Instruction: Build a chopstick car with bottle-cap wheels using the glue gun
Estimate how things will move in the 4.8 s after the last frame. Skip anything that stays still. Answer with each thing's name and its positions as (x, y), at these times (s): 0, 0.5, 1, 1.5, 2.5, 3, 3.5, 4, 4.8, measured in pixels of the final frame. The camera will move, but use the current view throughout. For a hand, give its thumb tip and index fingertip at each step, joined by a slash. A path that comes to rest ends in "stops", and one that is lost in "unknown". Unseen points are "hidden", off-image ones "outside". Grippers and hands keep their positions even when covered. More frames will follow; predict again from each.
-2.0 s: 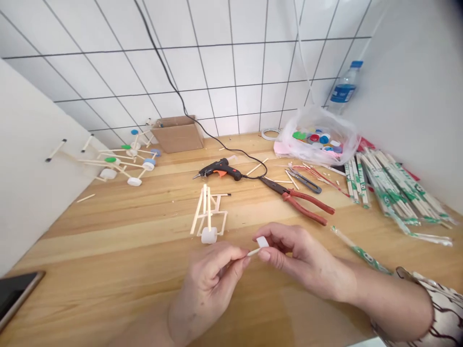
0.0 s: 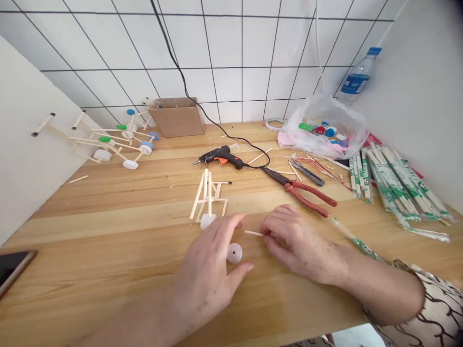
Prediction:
white bottle cap: (234, 253) (242, 242) (250, 237) (249, 243) (247, 256) (246, 250) (250, 253) (243, 236) (242, 236)
short chopstick axle: (255, 233) (255, 229) (259, 242) (259, 243) hidden hidden (259, 251) (258, 238) (257, 235)
left hand: (243, 260)/(247, 223) (246, 249)/(244, 241) (249, 245)/(253, 227) (251, 250)/(250, 231) (253, 270)/(257, 253) (249, 261)/(255, 251) (251, 265)/(258, 257) (248, 242)/(253, 228) (249, 241)/(253, 232)
right hand: (271, 238)/(266, 243) (270, 232)/(262, 240) (276, 248)/(267, 251) (275, 250)/(271, 256) (266, 254)/(259, 267) (265, 251)/(260, 265) (273, 253)/(263, 264) (274, 267)/(258, 226) (269, 243)/(263, 236)

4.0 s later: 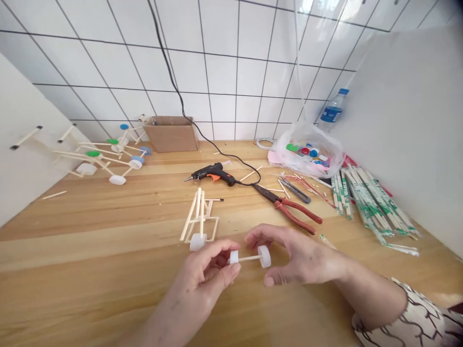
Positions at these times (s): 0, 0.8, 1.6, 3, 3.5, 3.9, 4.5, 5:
white bottle cap: (264, 256) (261, 251) (261, 257) (241, 274) (239, 278) (240, 280) (241, 282) hidden
white bottle cap: (234, 257) (233, 257) (234, 263) (212, 285) (209, 284) (209, 282) (211, 284) (218, 288)
short chopstick axle: (249, 258) (248, 256) (248, 261) (227, 279) stops
left hand: (240, 263)/(244, 248) (240, 263)/(244, 252) (233, 272)/(239, 260) (205, 292)/(227, 277) (211, 293)/(224, 279) (208, 295)/(221, 277) (213, 294)/(223, 281) (221, 302)/(226, 280)
right hand: (265, 290)/(249, 246) (260, 263)/(254, 256) (262, 276)/(252, 253) (247, 284)/(232, 272) (247, 291)/(232, 275) (246, 287)/(230, 283) (245, 285)/(236, 295) (233, 286)/(226, 291)

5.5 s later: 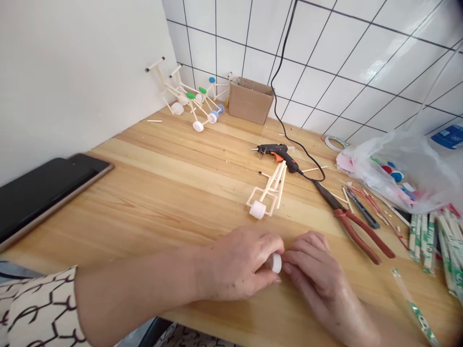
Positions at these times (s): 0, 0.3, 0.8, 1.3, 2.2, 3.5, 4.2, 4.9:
white bottle cap: hidden hidden hidden (296, 263) (295, 263) (288, 285) (284, 265) (281, 219)
white bottle cap: (275, 263) (275, 266) (274, 267) (268, 256) (261, 255) hidden (247, 260) (258, 216)
short chopstick axle: hidden hidden hidden (282, 260) (275, 259) hidden (262, 259) (269, 217)
left hand: (277, 280)/(280, 260) (274, 280)/(277, 267) (273, 281)/(277, 267) (268, 268)/(275, 256) (267, 260)/(278, 258) (269, 272)/(291, 293) (269, 264)/(276, 272) (271, 214)/(267, 215)
right hand: (289, 264)/(283, 274) (288, 266)/(285, 278) (287, 269)/(283, 281) (296, 278)/(288, 251) (296, 280)/(287, 258) (286, 308)/(284, 279) (284, 279)/(279, 259) (293, 243)/(286, 234)

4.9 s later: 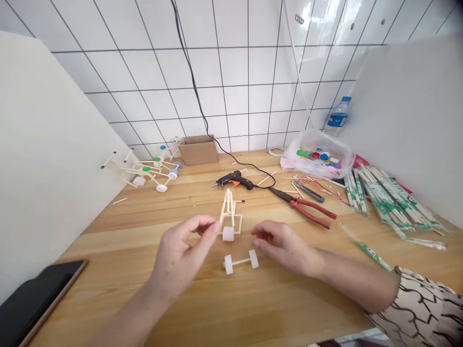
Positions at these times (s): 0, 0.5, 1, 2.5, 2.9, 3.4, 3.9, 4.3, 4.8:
chopstick car frame with white wheel: (230, 214) (230, 214) (231, 214) (231, 207) (232, 205) (231, 204) (231, 204) (230, 203) (226, 203)
left hand: (219, 233)/(218, 234) (222, 213)/(221, 214) (227, 217)/(226, 214) (222, 207)/(220, 201) (224, 207)/(223, 202) (225, 218)/(224, 218) (229, 220)/(228, 222) stops
right hand: (255, 245)/(252, 240) (242, 214)/(254, 226) (240, 218)/(249, 230) (238, 206)/(240, 209) (238, 203)/(241, 209) (239, 203)/(242, 208) (240, 203)/(242, 206) (240, 202)/(241, 205) (238, 219)/(238, 217)

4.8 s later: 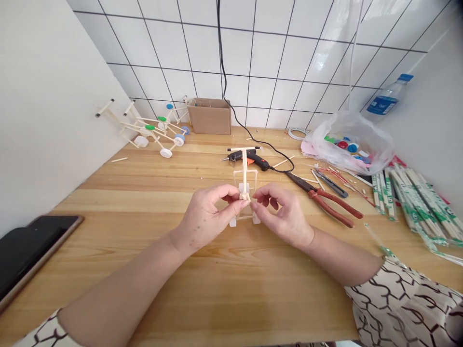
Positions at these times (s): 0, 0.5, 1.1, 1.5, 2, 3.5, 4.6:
left hand: (245, 202)/(243, 204) (247, 198)/(243, 205) (247, 199)/(245, 206) (247, 198)/(245, 205) (247, 198)/(243, 204) (237, 224)/(237, 216) (234, 232)/(237, 227)
right hand: (255, 202)/(254, 200) (248, 206)/(249, 212) (248, 206)/(248, 213) (249, 206)/(248, 212) (249, 206)/(247, 210) (251, 205)/(250, 211) (250, 212)/(250, 217)

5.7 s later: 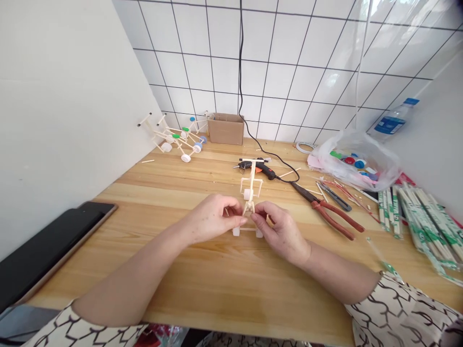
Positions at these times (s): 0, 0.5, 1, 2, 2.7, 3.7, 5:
white bottle cap: (259, 233) (259, 233) (259, 233) (259, 233) (258, 229) hidden (275, 234)
short chopstick axle: (247, 229) (247, 229) (247, 229) (247, 229) (247, 229) (268, 235) (267, 238)
chopstick car frame with white wheel: (250, 192) (250, 191) (251, 189) (251, 189) (252, 189) (258, 187) (257, 187)
left hand: (248, 221)/(245, 225) (254, 206)/(249, 210) (255, 203)/(252, 209) (256, 201)/(252, 209) (256, 202)/(249, 210) (268, 204)/(260, 206) (264, 223)/(249, 217)
right hand: (254, 216)/(253, 219) (253, 216)/(252, 221) (254, 214)/(257, 221) (253, 214)/(254, 220) (256, 227)/(254, 218) (270, 225)/(265, 212) (265, 213)/(265, 217)

